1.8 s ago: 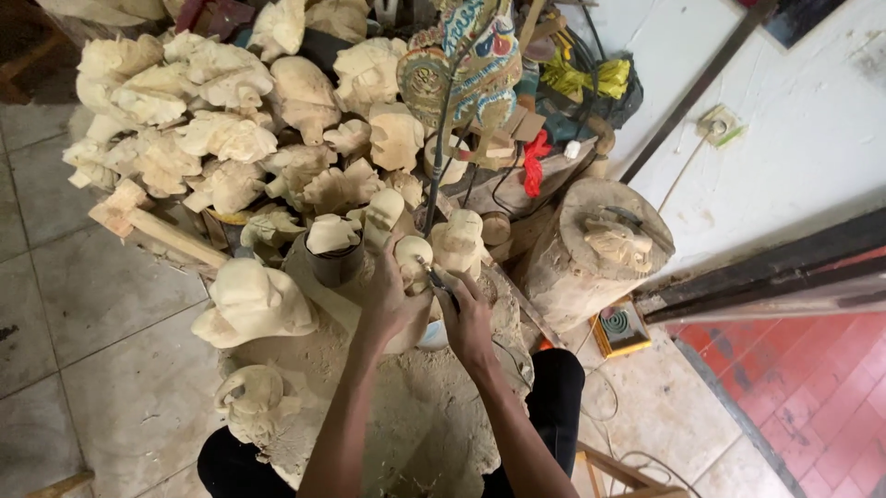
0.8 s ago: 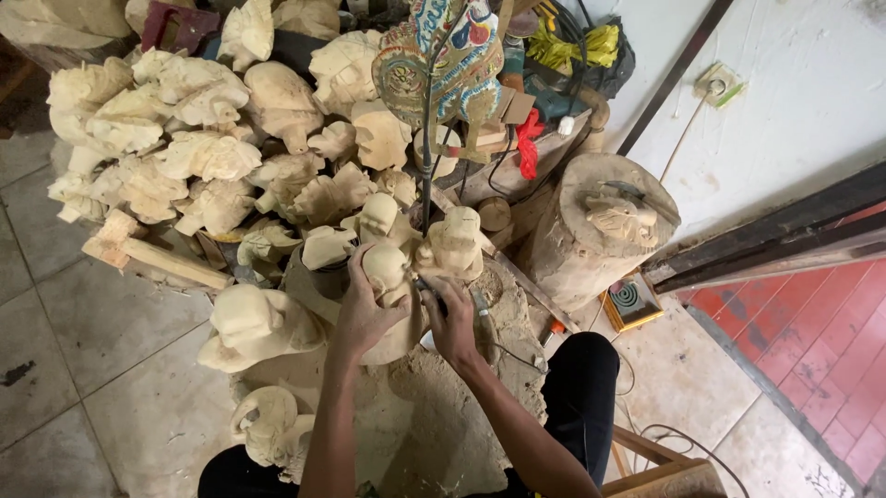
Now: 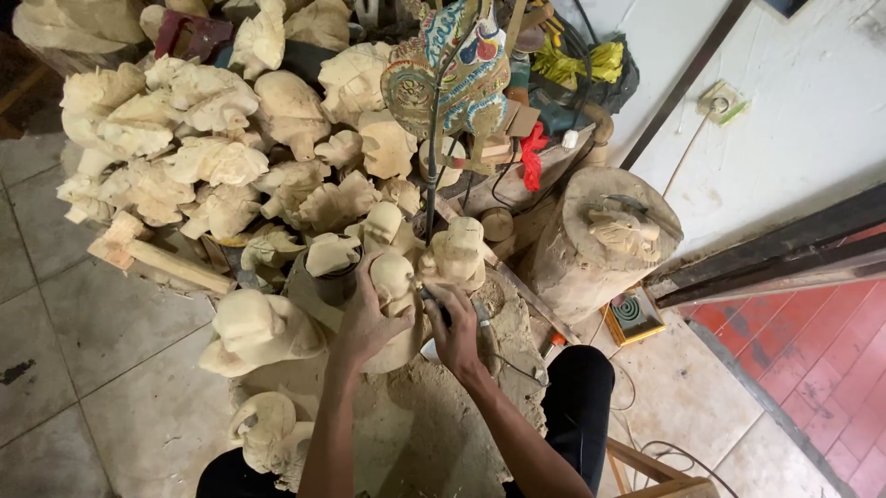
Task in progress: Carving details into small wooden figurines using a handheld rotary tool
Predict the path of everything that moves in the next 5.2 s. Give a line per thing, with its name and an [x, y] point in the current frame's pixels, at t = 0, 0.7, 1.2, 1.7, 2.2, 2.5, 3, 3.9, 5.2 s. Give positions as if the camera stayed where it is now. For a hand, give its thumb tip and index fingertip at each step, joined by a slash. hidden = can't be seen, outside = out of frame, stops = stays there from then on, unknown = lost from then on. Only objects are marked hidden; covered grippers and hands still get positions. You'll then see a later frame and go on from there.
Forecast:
left hand: [416, 313]/[382, 251] [421, 311]/[386, 246] [419, 312]/[384, 249] [418, 314]/[385, 251] [412, 312]/[376, 250] [412, 309]/[376, 248] [415, 307]/[382, 245] [414, 299]/[393, 253] [416, 286]/[383, 252]

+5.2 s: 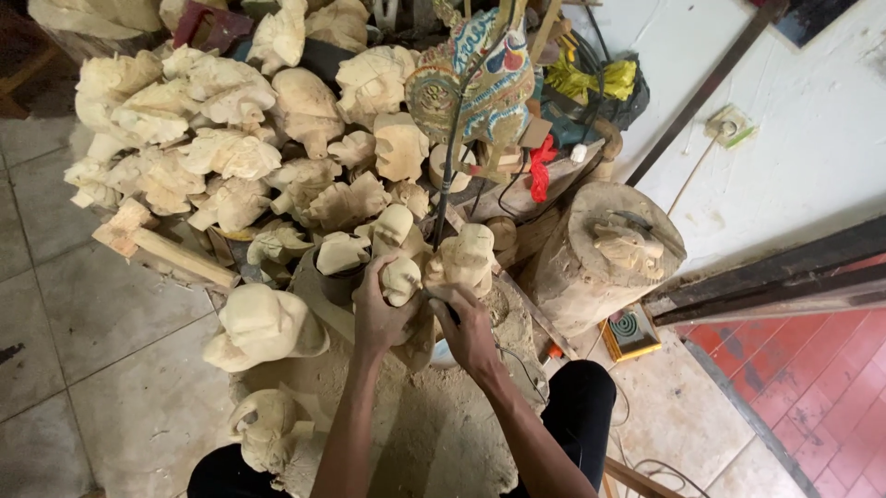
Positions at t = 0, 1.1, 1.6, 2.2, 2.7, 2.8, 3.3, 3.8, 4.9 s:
pale wooden figurine with rounded head: [406, 300] [397, 310] [401, 309] [398, 310] [388, 311] [391, 312] [382, 316] [387, 315] [403, 312]
dark corded rotary tool: [448, 308] [465, 313] [473, 319] [470, 324] [472, 335] [473, 339] [468, 348] [470, 334] [483, 318]
left hand: [424, 290]/[393, 254] [395, 280]/[377, 254] [398, 278]/[382, 252] [390, 277]/[379, 252] [378, 281]/[366, 260] [382, 282]/[366, 261] [380, 292]/[350, 270] [417, 298]/[374, 274] [418, 296]/[399, 272]
right hand: [430, 302]/[427, 294] [443, 307]/[439, 297] [453, 314]/[448, 308] [451, 321]/[447, 317] [453, 332]/[445, 326] [452, 333]/[444, 328] [447, 338]/[438, 329] [449, 332]/[440, 326] [453, 327]/[450, 325]

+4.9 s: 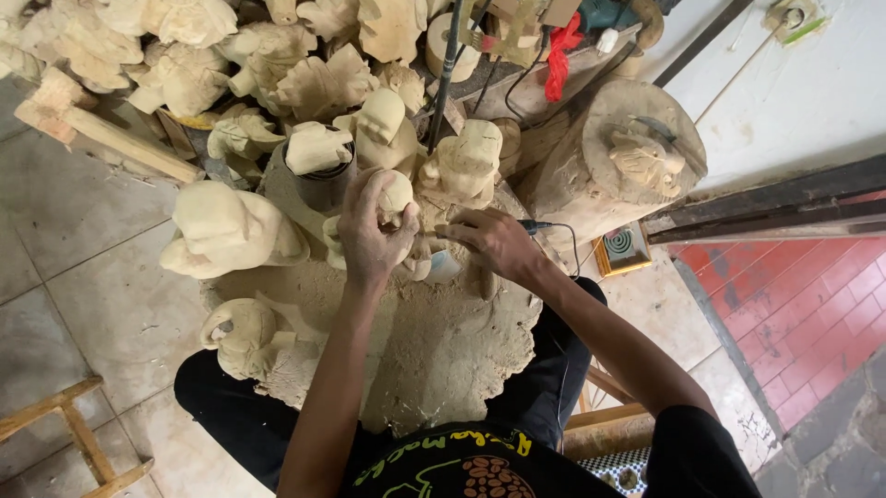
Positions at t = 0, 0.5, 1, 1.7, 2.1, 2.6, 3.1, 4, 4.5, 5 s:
pale wooden figurine with rounded head: [393, 221] [392, 220] [392, 218] [393, 211] [394, 207] [407, 205] [397, 200] [396, 193] stops
dark corded rotary tool: [485, 232] [487, 234] [488, 232] [477, 250] [461, 242] [454, 243] [445, 232] [444, 244] [451, 238] [454, 234]
left hand: [411, 203]/[389, 173] [410, 202]/[386, 171] [411, 197]/[387, 167] [394, 187]/[379, 159] [406, 193]/[385, 159] [417, 180]/[399, 156] [398, 170]/[380, 148] [392, 154]/[386, 135] stops
right hand: [450, 240]/[447, 237] [457, 242]/[454, 241] [453, 243]/[455, 242] [457, 249]/[449, 240] [446, 241]/[439, 226] [437, 237]/[431, 226] [433, 229]/[427, 223] [415, 237]/[404, 227] [417, 227]/[412, 222] [428, 219]/[421, 211]

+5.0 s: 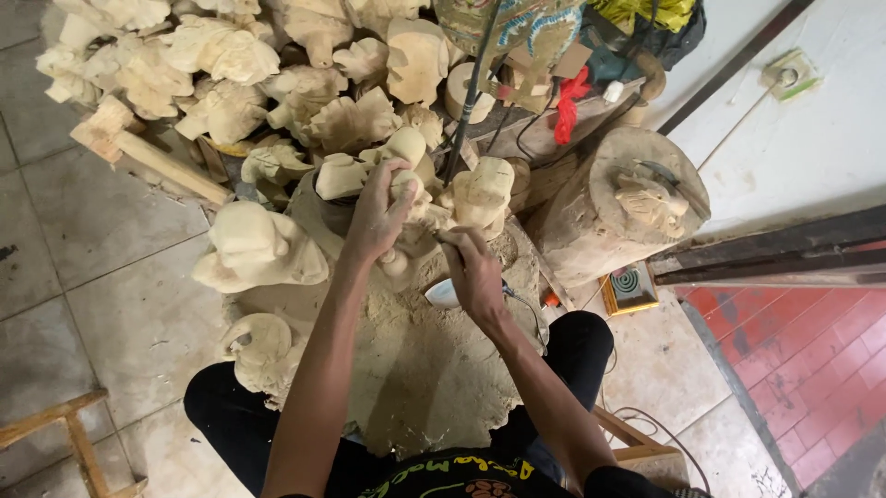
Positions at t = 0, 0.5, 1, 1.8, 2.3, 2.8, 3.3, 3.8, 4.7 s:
pale wooden figurine with rounded head: [413, 216] [409, 215] [417, 216] [418, 221] [419, 225] [415, 223] [415, 225] [415, 227] [398, 244]
dark corded rotary tool: [468, 260] [454, 252] [466, 269] [469, 270] [472, 270] [470, 269] [472, 274] [476, 282] [483, 292]
left hand: [415, 182]/[411, 164] [411, 182]/[406, 166] [414, 180]/[416, 161] [423, 192]/[412, 170] [416, 208]/[410, 182] [407, 206]/[407, 183] [406, 207]/[406, 183] [411, 206]/[409, 181] [420, 231]/[392, 204]
right hand: [444, 245]/[438, 238] [439, 241]/[434, 235] [432, 258]/[429, 255] [434, 262]/[432, 260] [435, 268]/[430, 265] [434, 266]/[431, 267] [438, 271]/[436, 269] [439, 281]/[433, 277] [446, 289]/[446, 287]

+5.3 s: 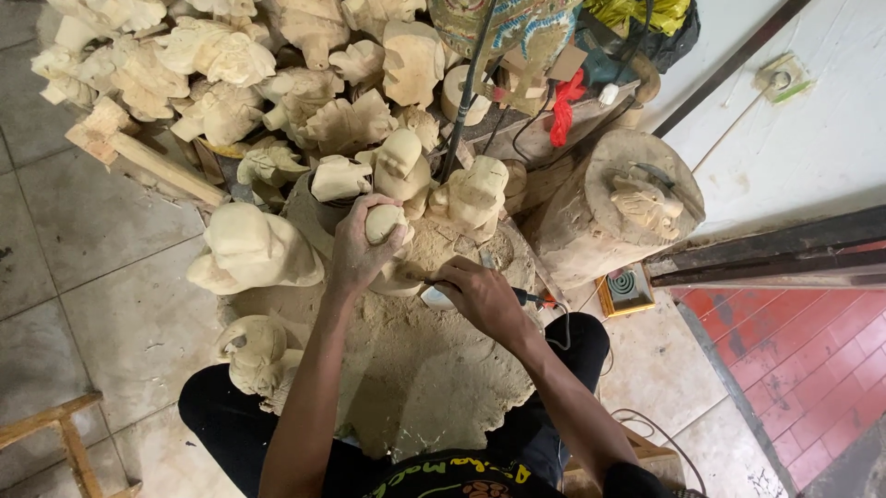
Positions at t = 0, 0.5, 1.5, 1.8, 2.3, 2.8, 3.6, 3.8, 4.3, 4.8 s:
dark corded rotary tool: [476, 289] [478, 282] [458, 281] [460, 279] [466, 276] [462, 275] [465, 277] [465, 275] [477, 278] [481, 278]
left hand: [405, 228]/[392, 204] [409, 240]/[400, 203] [388, 251]/[376, 236] [384, 256]/[370, 238] [387, 254]/[375, 234] [388, 252]/[375, 234] [388, 250]/[376, 233] stops
right hand: [435, 287]/[436, 285] [452, 276]/[449, 271] [442, 277]/[436, 270] [442, 276]/[439, 271] [440, 270]/[438, 268] [436, 271]/[437, 273] [442, 273]/[437, 270] [439, 269]/[432, 264] [459, 274]/[455, 272] [457, 270]/[451, 265]

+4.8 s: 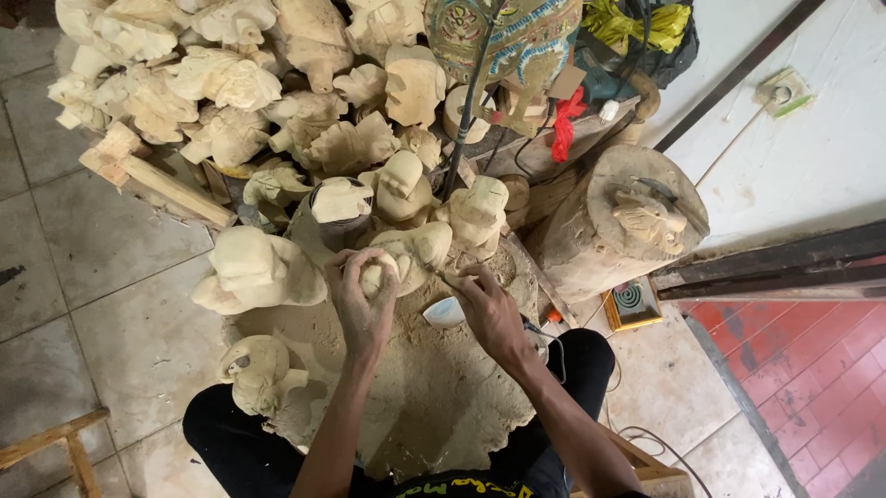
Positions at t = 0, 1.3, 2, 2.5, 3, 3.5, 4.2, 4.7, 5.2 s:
dark corded rotary tool: [478, 299] [469, 305] [459, 311] [429, 301] [428, 302] [424, 304] [424, 304] [423, 300] [421, 309]
right hand: [454, 291]/[447, 286] [444, 302]/[439, 297] [432, 306]/[431, 307] [423, 303]/[416, 293] [424, 301]/[416, 289] [420, 302]/[412, 288] [419, 300]/[413, 290] [419, 297]/[412, 286] [420, 308]/[412, 293]

